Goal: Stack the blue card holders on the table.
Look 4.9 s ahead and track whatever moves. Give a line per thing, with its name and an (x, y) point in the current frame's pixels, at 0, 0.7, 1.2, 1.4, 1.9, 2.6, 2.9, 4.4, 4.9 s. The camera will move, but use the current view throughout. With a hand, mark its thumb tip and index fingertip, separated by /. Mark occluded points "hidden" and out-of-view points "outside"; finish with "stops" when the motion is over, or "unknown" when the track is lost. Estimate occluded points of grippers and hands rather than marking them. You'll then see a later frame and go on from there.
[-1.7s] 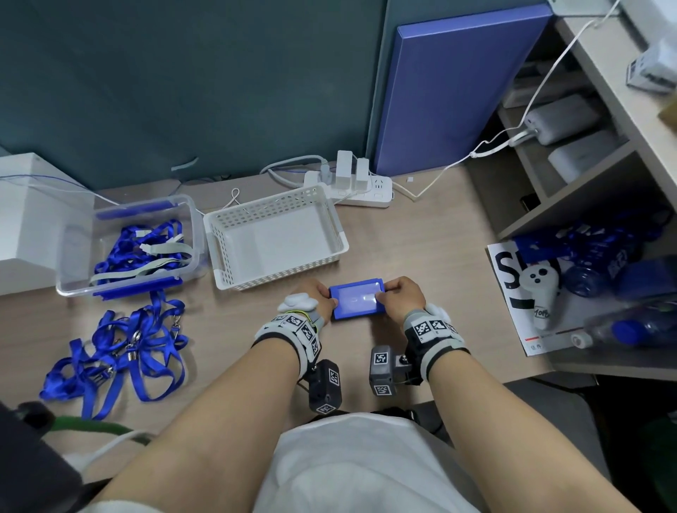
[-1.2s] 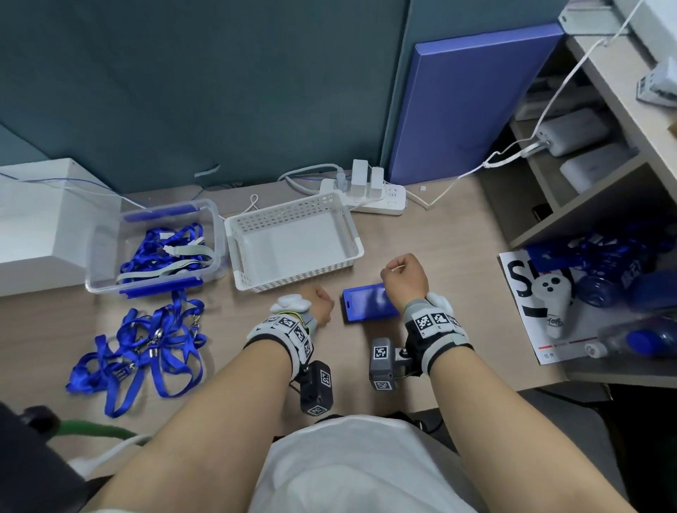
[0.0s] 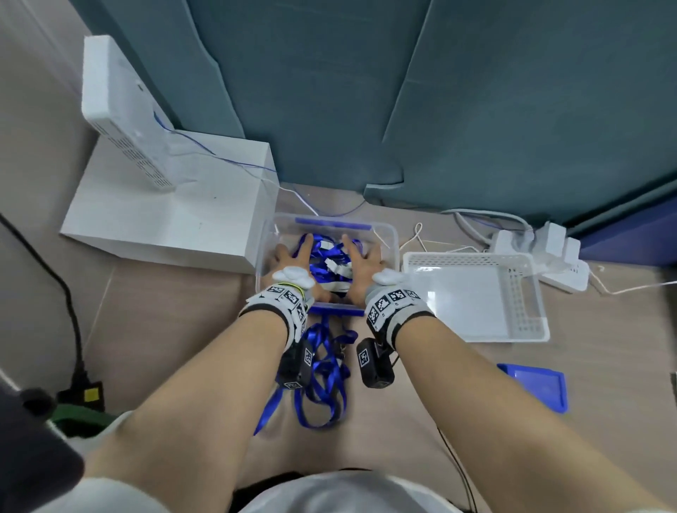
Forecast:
bundle of blue and grey lanyards: (328, 261) (332, 261) (373, 273) (418, 314) (445, 395) (433, 403) (409, 416) stops
bunch of blue lanyards: (322, 370) (322, 370) (322, 370) (322, 370) (322, 370) (322, 370) (322, 370) (316, 334) (329, 267)
left hand: (335, 297)/(314, 240) (323, 282)/(331, 260) (368, 297)/(373, 278) (418, 347)/(421, 324) (440, 422)/(444, 413) (447, 423)/(422, 368) (365, 397)/(327, 348) (304, 342)/(314, 328) (313, 290)/(325, 277)
right hand: (350, 288)/(345, 238) (351, 279)/(338, 266) (392, 283)/(379, 263) (437, 330)/(433, 319) (456, 427)/(459, 408) (468, 403)/(471, 372) (378, 394)/(380, 349) (330, 345)/(316, 338) (346, 288)/(338, 282)

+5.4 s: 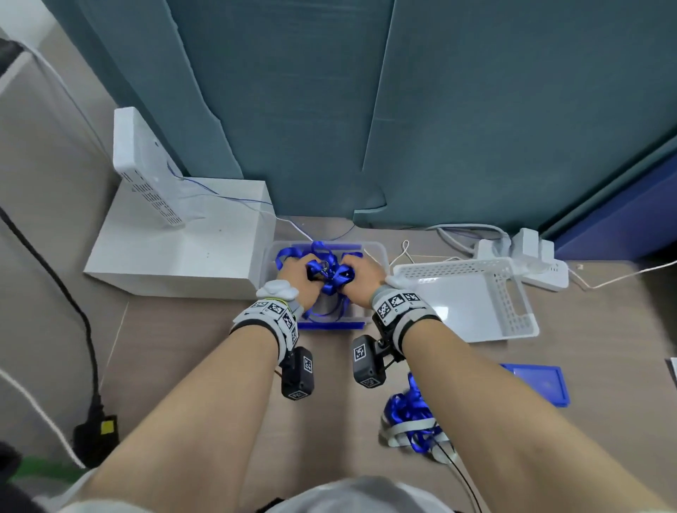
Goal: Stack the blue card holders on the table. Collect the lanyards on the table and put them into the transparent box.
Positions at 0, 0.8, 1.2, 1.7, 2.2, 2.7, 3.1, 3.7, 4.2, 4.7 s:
bundle of blue and grey lanyards: (414, 421) (414, 421) (414, 421) (429, 415) (412, 419) (435, 441) (507, 475) stops
grey lanyard: hidden hidden hidden hidden (436, 497) (436, 497) (466, 439) (542, 450) (591, 441) (576, 416)
left hand: (321, 285)/(326, 275) (335, 314)/(318, 298) (318, 314)/(312, 304) (403, 406)/(387, 376) (349, 402)/(351, 385) (369, 406)/(372, 385) (418, 399)/(413, 406) (474, 387)/(469, 384) (505, 389)/(504, 380) (493, 373)/(504, 377)
right hand: (344, 284)/(343, 280) (358, 293)/(352, 262) (393, 314)/(386, 301) (453, 394)/(446, 383) (434, 402)/(423, 380) (424, 413)/(418, 406) (431, 401)/(445, 403) (478, 394)/(483, 380) (507, 379)/(513, 382) (530, 408)/(525, 366)

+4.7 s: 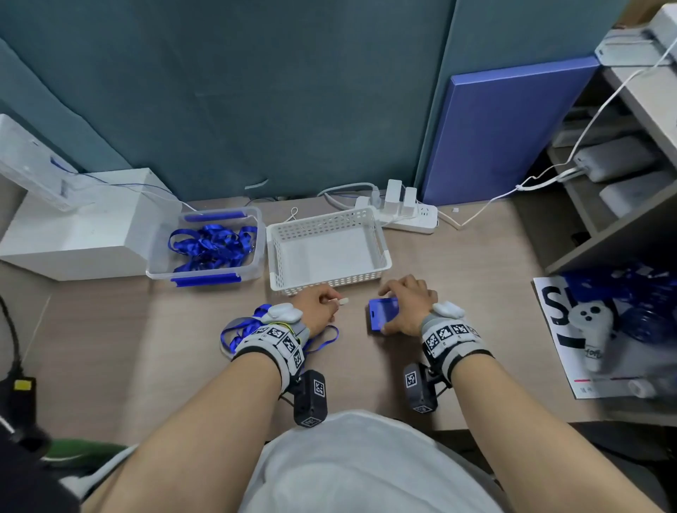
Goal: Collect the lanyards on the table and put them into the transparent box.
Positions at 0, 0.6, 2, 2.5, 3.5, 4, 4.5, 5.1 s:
blue card holder: (383, 311) (384, 300) (360, 291) (364, 291) (339, 284) (352, 287) (354, 290) (367, 285)
grey lanyard: (336, 304) (341, 299) (340, 327) (341, 329) (335, 333) (337, 330) (332, 332) (306, 279)
left hand: (335, 301)/(341, 301) (328, 303)/(334, 299) (339, 284)/(339, 286) (342, 287)/(342, 289) (329, 283)/(338, 281) (333, 286)/(339, 282) (342, 291)/(351, 274) (291, 295)/(291, 263)
right hand: (382, 331)/(382, 297) (390, 315)/(390, 299) (348, 298)/(352, 284) (351, 296)/(357, 285) (340, 283)/(340, 290) (341, 294)/(347, 283) (351, 269)/(347, 291) (373, 288)/(369, 283)

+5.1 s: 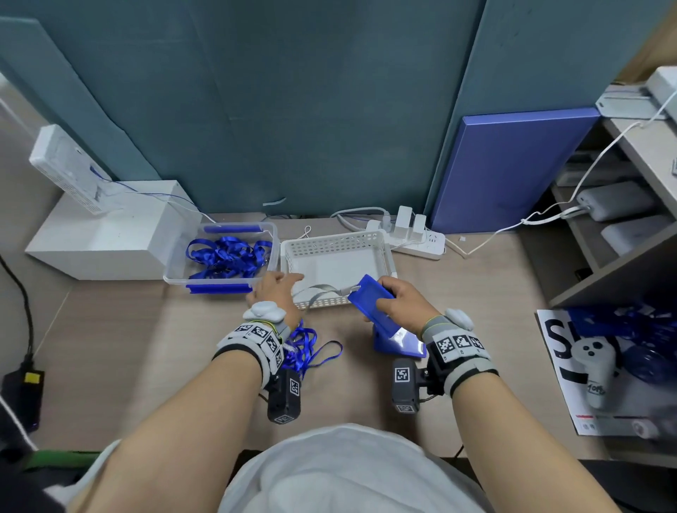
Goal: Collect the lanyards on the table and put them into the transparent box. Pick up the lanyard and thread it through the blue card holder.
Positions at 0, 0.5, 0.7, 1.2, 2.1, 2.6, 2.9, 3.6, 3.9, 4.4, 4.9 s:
blue card holder: (374, 304) (363, 302) (362, 301) (347, 285) (328, 273) (332, 277) (329, 296) (320, 306) (320, 307) (324, 308) (334, 302)
grey lanyard: (320, 292) (324, 296) (318, 293) (316, 300) (312, 302) (309, 293) (293, 306) (305, 283) (302, 290) (294, 283) (320, 302)
left hand: (300, 308)/(303, 277) (320, 288)/(322, 293) (304, 293)/(314, 293) (323, 297)/(325, 280) (308, 290)/(317, 294) (305, 300)/(318, 306) (307, 280)/(320, 286) (306, 293)/(304, 258) (292, 269)/(298, 270) (293, 257)/(288, 254) (305, 297)/(323, 286)
right hand: (380, 307)/(376, 302) (375, 304)/(369, 300) (372, 299)/(367, 293) (356, 284)/(352, 280) (338, 272)/(338, 270) (343, 273)/(336, 266) (342, 287)/(331, 283) (315, 316)/(323, 299) (317, 314)/(327, 299) (314, 318)/(335, 303) (319, 295)/(347, 293)

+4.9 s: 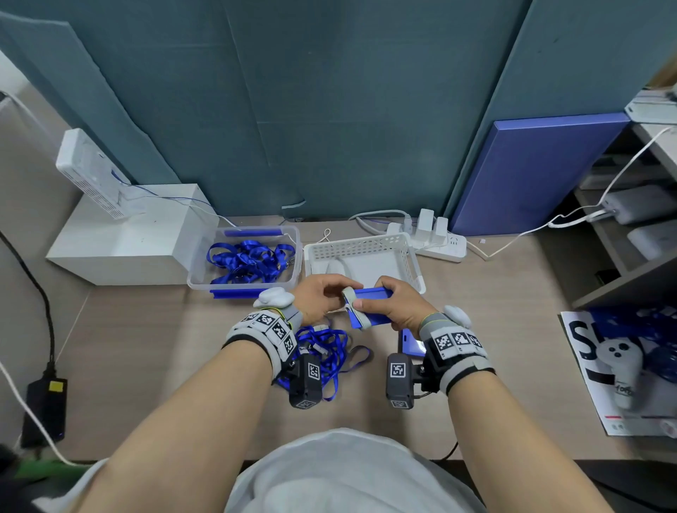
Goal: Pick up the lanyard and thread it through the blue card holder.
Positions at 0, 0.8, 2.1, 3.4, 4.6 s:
blue card holder: (369, 307) (364, 302) (356, 311) (359, 292) (356, 306)
grey lanyard: (354, 307) (356, 303) (345, 312) (358, 280) (354, 296)
left hand: (338, 302)/(357, 291) (338, 308)/(352, 301) (343, 270)/(355, 284) (349, 271)/(344, 289) (344, 296)/(352, 293)
right hand: (354, 300)/(381, 298) (367, 291)/(372, 292) (360, 301)/(356, 299) (362, 288)/(358, 265) (362, 310)/(353, 288)

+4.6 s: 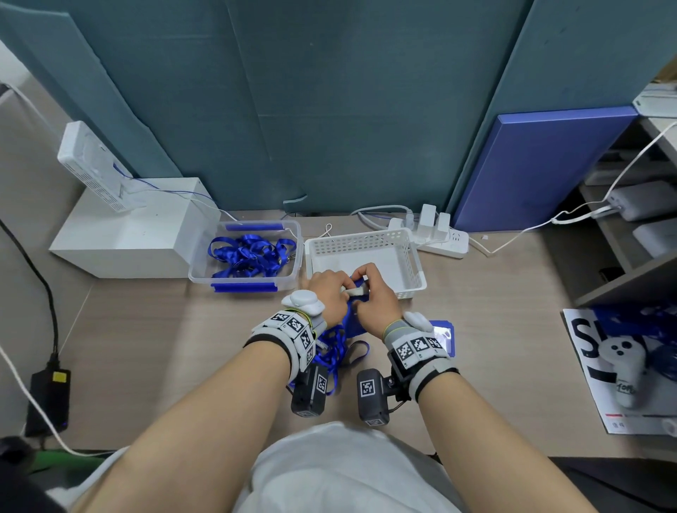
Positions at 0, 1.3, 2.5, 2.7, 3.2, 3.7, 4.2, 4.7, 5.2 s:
blue card holder: (357, 301) (359, 305) (363, 299) (357, 297) (355, 285) (352, 270) (340, 259) (332, 262) (332, 258)
grey lanyard: (354, 291) (356, 291) (355, 287) (350, 284) (350, 275) (348, 262) (339, 250) (331, 254) (334, 256)
left hand: (345, 291)/(352, 288) (360, 311)/(355, 301) (328, 295)/(340, 290) (339, 291)/(336, 294) (326, 281)/(322, 284) (316, 292)/(320, 282) (324, 277)/(331, 266) (319, 287)/(324, 285) (329, 275)/(335, 273)
right hand: (362, 305)/(353, 283) (367, 302)/(353, 282) (363, 281)/(366, 275) (358, 281)/(361, 285) (362, 268)/(362, 270) (358, 264)/(353, 257) (352, 254)/(350, 247) (349, 267)/(339, 262) (368, 260)/(360, 254)

